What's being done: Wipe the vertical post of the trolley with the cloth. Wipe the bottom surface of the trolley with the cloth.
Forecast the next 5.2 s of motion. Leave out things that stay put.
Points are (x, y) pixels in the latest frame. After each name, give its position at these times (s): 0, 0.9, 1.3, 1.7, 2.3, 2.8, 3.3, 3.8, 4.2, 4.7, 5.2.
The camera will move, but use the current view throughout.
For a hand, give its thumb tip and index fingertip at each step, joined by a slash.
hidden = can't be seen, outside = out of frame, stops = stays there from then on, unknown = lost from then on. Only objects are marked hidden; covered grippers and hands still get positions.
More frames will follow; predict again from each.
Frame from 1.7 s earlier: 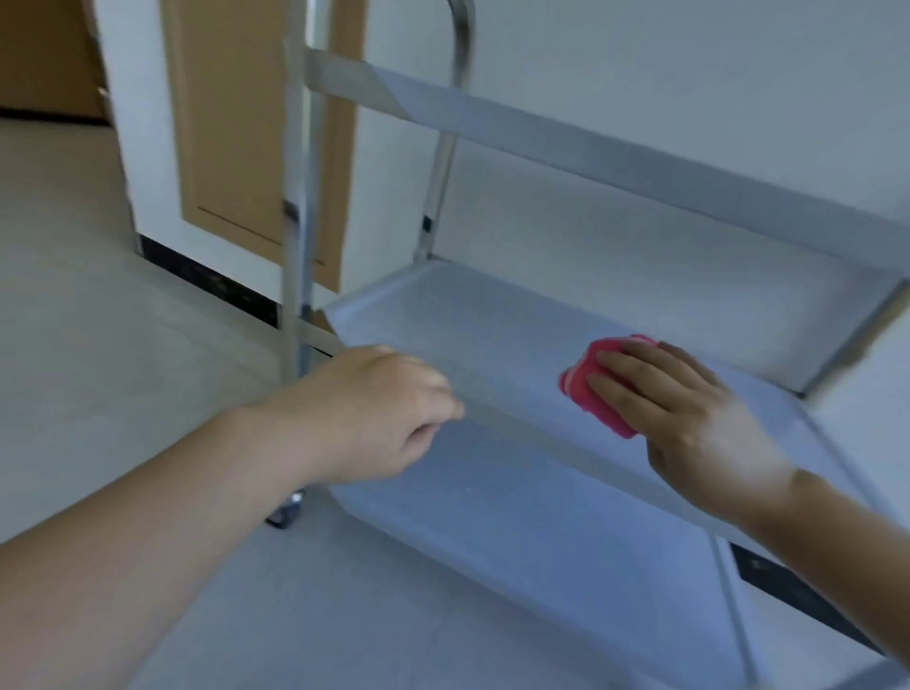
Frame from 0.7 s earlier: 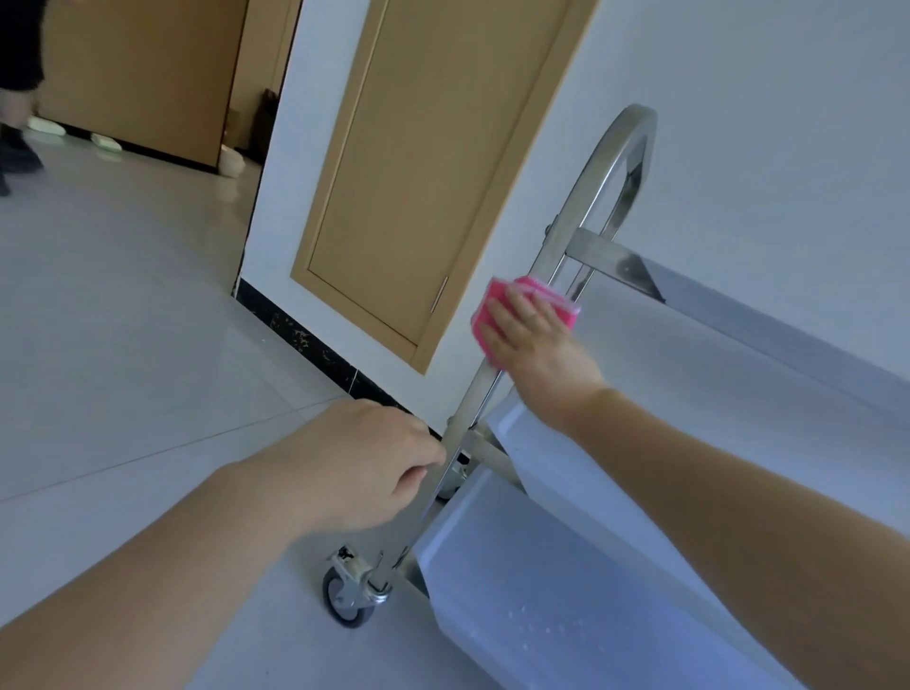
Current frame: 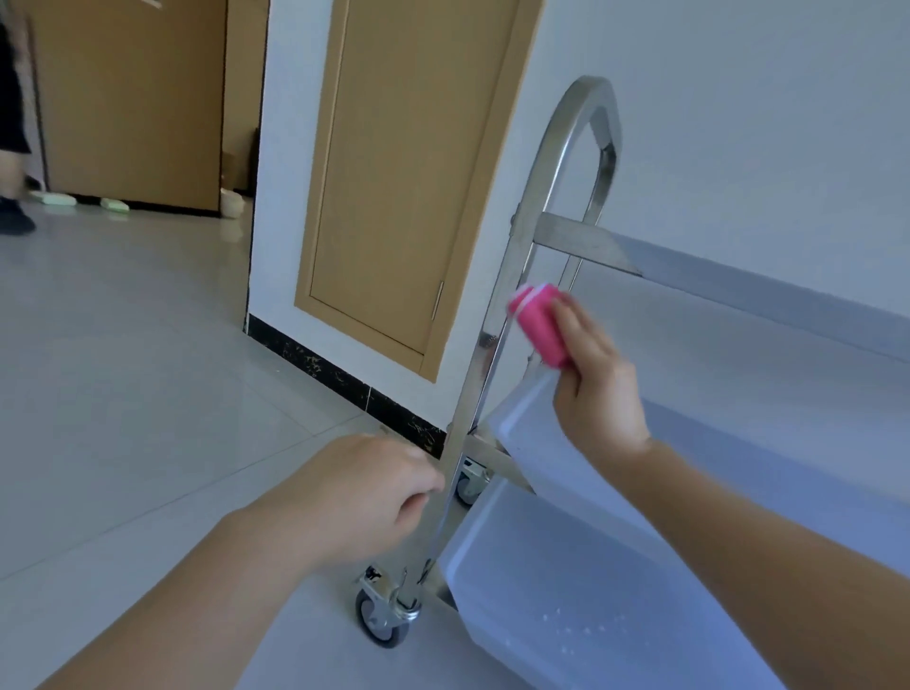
pink cleaning cloth: (540, 323) (477, 431) (539, 573) (641, 674) outside outside outside outside outside outside outside
left hand: (418, 484)/(423, 497) (430, 485)/(439, 484) (567, 638)/(548, 555) outside/(654, 646) outside outside outside outside outside outside outside
right hand: (583, 360)/(552, 296) (498, 447)/(463, 400) (537, 583)/(522, 569) outside/(633, 622) outside outside outside outside outside outside outside

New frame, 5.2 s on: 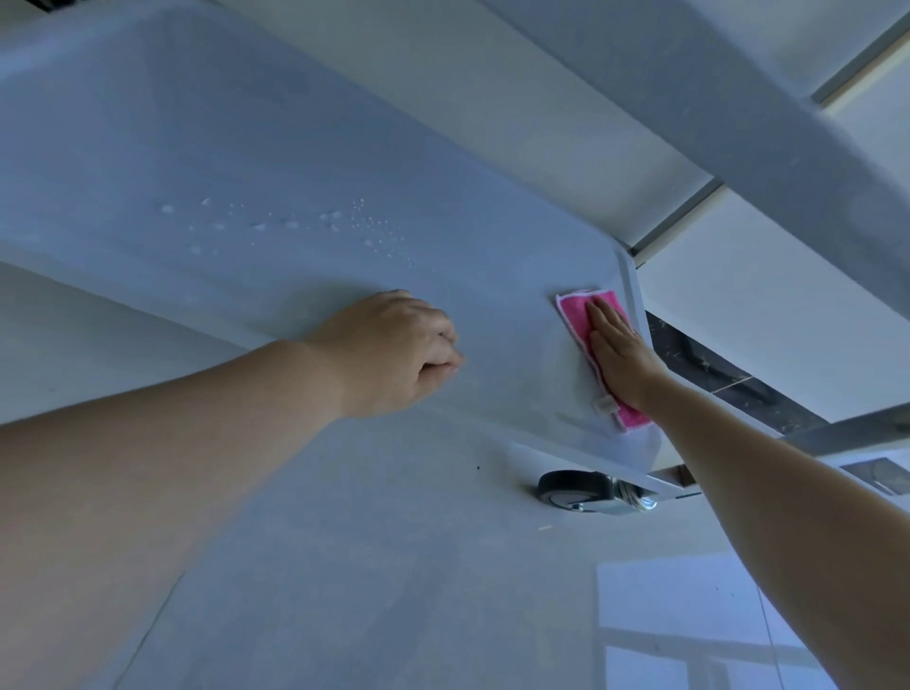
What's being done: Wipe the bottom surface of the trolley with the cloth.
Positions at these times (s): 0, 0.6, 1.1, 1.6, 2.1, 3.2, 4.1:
pink cleaning cloth: (607, 356) (610, 310) (587, 313) (526, 385) (589, 296) (570, 244) (470, 353)
left hand: (453, 365)/(462, 359) (428, 336)/(457, 314) (427, 331)/(457, 316) (427, 331)/(454, 317) (427, 332)/(455, 315) (424, 331)/(454, 317) (383, 288)/(408, 266)
right hand: (593, 330)/(589, 300) (596, 288)/(596, 266) (571, 290)/(571, 264) (519, 389)/(498, 341) (575, 287)/(570, 263) (557, 282)/(558, 230) (489, 375)/(462, 336)

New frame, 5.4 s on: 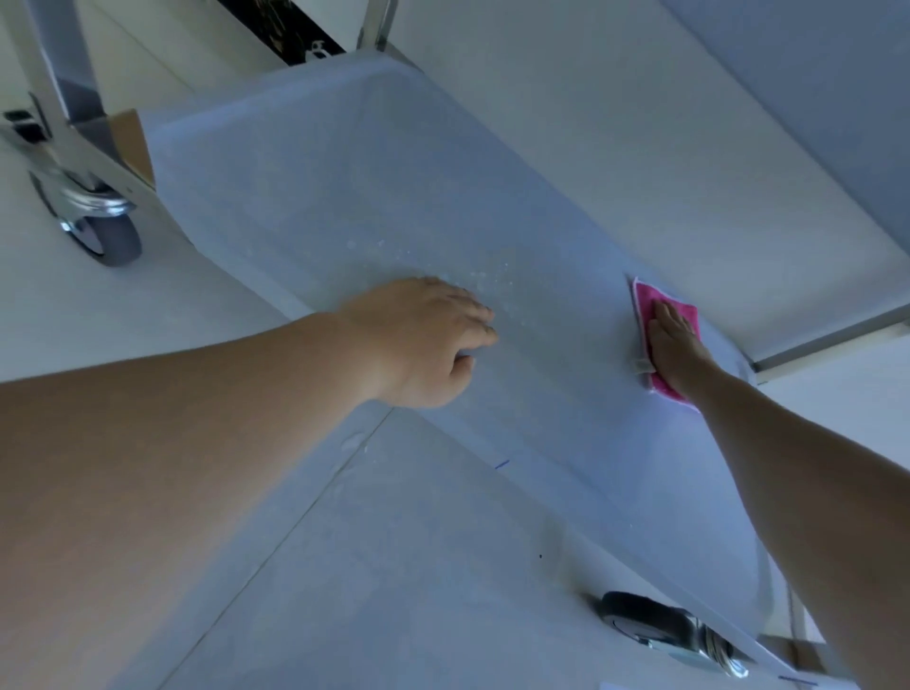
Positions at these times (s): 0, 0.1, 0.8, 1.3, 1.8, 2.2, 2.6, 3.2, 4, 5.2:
pink cleaning cloth: (668, 337) (666, 324) (566, 384) (547, 422) (499, 396) (546, 328) (587, 253) (535, 257) (431, 351) (521, 204)
left hand: (476, 346)/(506, 319) (476, 345)/(506, 318) (473, 346)/(497, 301) (429, 283)/(438, 271) (360, 245)/(387, 225) (365, 247)/(396, 227) (364, 244)/(392, 232) (361, 240)/(394, 227) (361, 244)/(392, 229) (296, 173)/(331, 188)
right hand: (649, 327)/(647, 300) (643, 314)/(643, 291) (549, 381)/(540, 333) (536, 426)/(516, 369) (484, 398)/(466, 342) (533, 314)/(522, 271) (567, 240)/(564, 212) (517, 244)/(511, 208) (410, 368)/(398, 306) (505, 187)/(507, 167)

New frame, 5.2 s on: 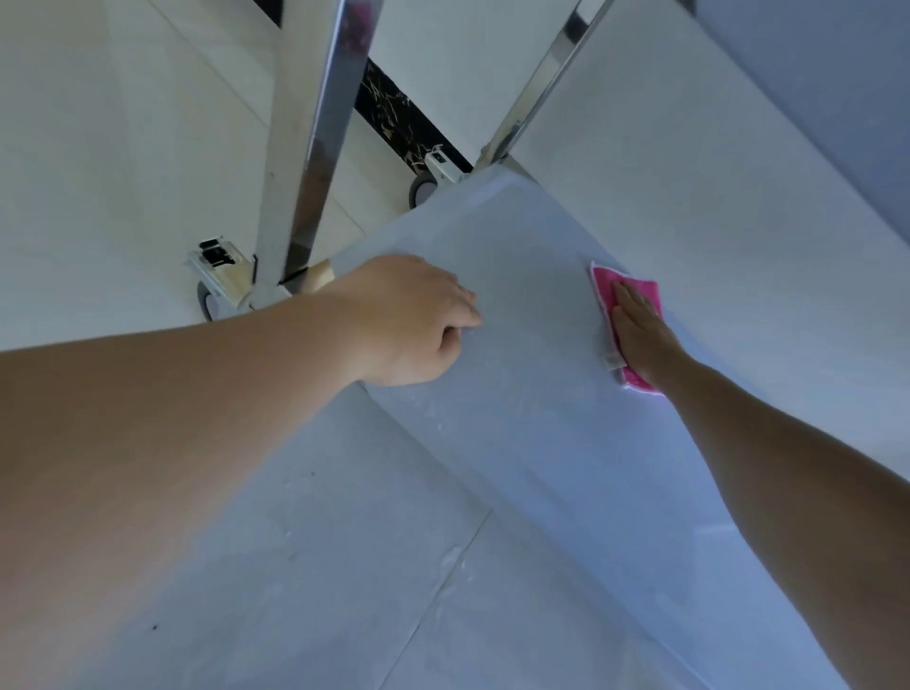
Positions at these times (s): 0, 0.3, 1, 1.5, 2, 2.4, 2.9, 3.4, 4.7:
pink cleaning cloth: (630, 323) (623, 306) (521, 451) (521, 448) (553, 273) (549, 229) (522, 247) (469, 414) (537, 208)
left hand: (457, 318)/(476, 322) (452, 316)/(465, 313) (443, 310)/(452, 301) (404, 338)/(424, 325) (410, 336)/(433, 318) (413, 335)/(437, 315) (416, 334)/(438, 318) (398, 327)/(425, 267) (409, 330)/(429, 283)
right hand: (617, 307)/(616, 283) (602, 302)/(609, 272) (504, 446)/(485, 387) (504, 456)/(482, 398) (540, 264)/(539, 228) (527, 228)/(534, 195) (507, 243)/(504, 207) (437, 418)/(427, 349) (513, 204)/(514, 182)

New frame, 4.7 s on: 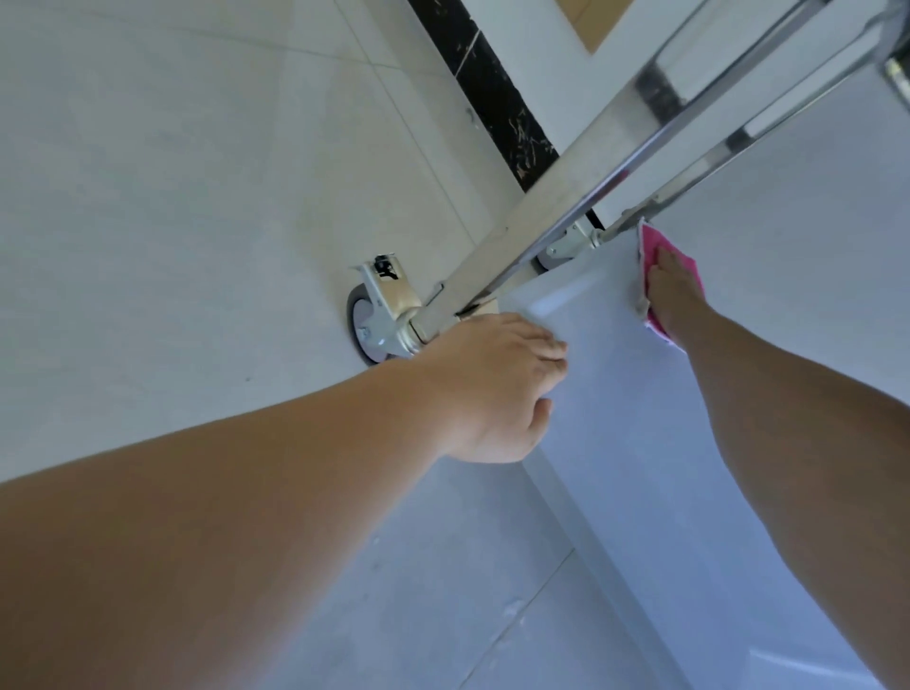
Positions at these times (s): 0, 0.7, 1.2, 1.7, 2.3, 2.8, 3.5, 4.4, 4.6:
pink cleaning cloth: (671, 280) (607, 304) (564, 351) (523, 405) (510, 474) (490, 597) (408, 386) (559, 513) (601, 576)
left hand: (563, 387)/(582, 342) (562, 420)/(580, 366) (388, 467)/(450, 444) (255, 490)/(346, 464) (449, 480)/(503, 395) (460, 517)/(472, 473) (278, 451)/(304, 433) (375, 630)/(415, 612) outside/(444, 681)
right hand: (649, 272)/(651, 250) (585, 297)/(591, 249) (535, 372)/(531, 311) (504, 422)/(488, 356) (587, 451)/(558, 424) (574, 598)/(549, 501) (427, 407)/(415, 400) (567, 580)/(537, 484) (613, 641)/(579, 540)

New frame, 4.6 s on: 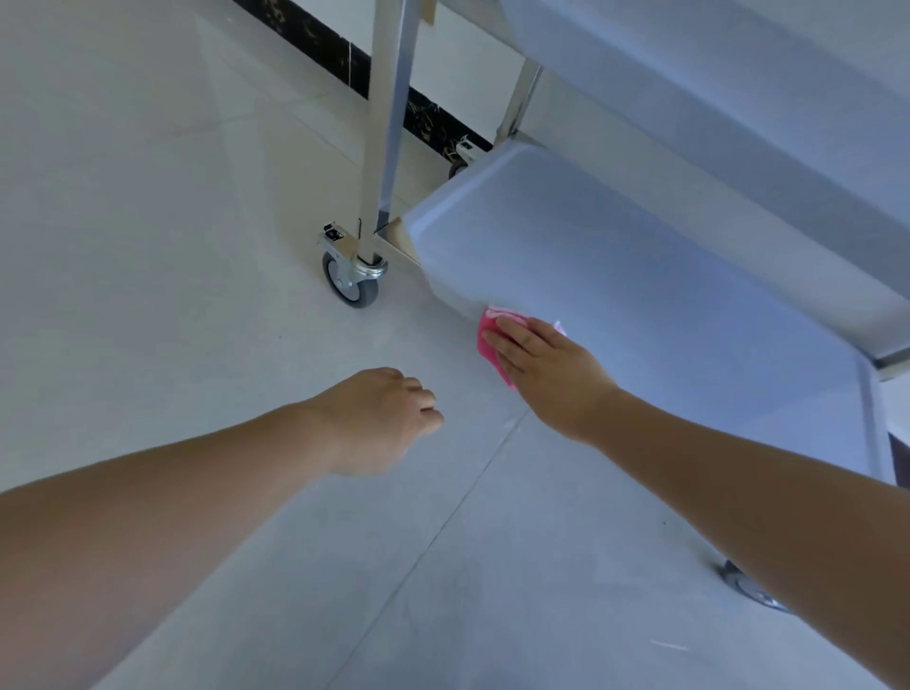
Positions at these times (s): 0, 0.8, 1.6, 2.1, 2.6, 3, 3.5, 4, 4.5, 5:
pink cleaning cloth: (509, 343) (637, 434) (749, 516) (861, 593) outside outside outside outside outside outside
left hand: (411, 423)/(433, 418) (535, 463)/(555, 459) (654, 504)/(673, 506) (722, 537)/(738, 543) (786, 556)/(788, 564) (849, 571)/(861, 586) (873, 561)/(887, 571) (827, 541)/(835, 549) (822, 540)/(829, 553) (727, 507)/(711, 507)
right hand: (523, 371)/(494, 332) (662, 475)/(625, 433) (782, 564)/(736, 515) (898, 648)/(847, 588) outside outside outside outside outside outside

